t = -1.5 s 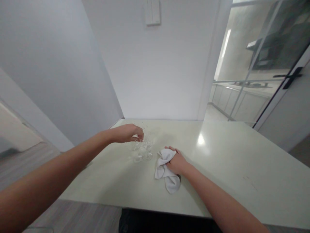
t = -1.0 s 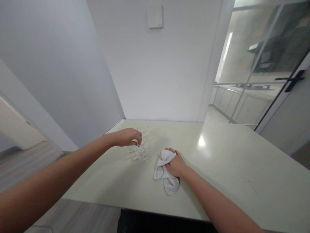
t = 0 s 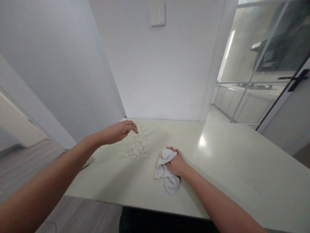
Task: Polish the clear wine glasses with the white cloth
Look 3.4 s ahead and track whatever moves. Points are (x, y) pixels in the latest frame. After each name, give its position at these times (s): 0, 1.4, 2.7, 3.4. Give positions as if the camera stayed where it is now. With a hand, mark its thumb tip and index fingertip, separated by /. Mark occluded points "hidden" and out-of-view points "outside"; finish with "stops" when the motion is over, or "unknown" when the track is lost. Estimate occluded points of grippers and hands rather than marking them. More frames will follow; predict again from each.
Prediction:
left hand: (131, 133)/(137, 136) (169, 163)/(169, 162) (164, 156)/(161, 157) (160, 154)/(156, 154)

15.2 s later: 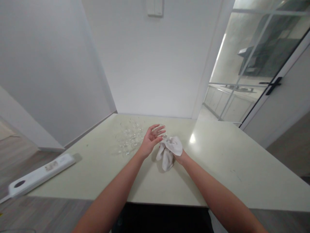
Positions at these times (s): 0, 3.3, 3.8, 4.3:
white cloth: (169, 151) (211, 131) (209, 131) (171, 149)
clear wine glass: (164, 138) hidden hidden (200, 134)
clear wine glass: hidden (124, 141) (136, 133) (162, 139)
left hand: (162, 138)/(159, 126) (132, 139)/(116, 137) (147, 137)/(136, 122) (161, 146)/(165, 139)
right hand: (164, 143)/(163, 145) (211, 122)/(212, 123) (195, 128)/(198, 119) (170, 139)/(168, 140)

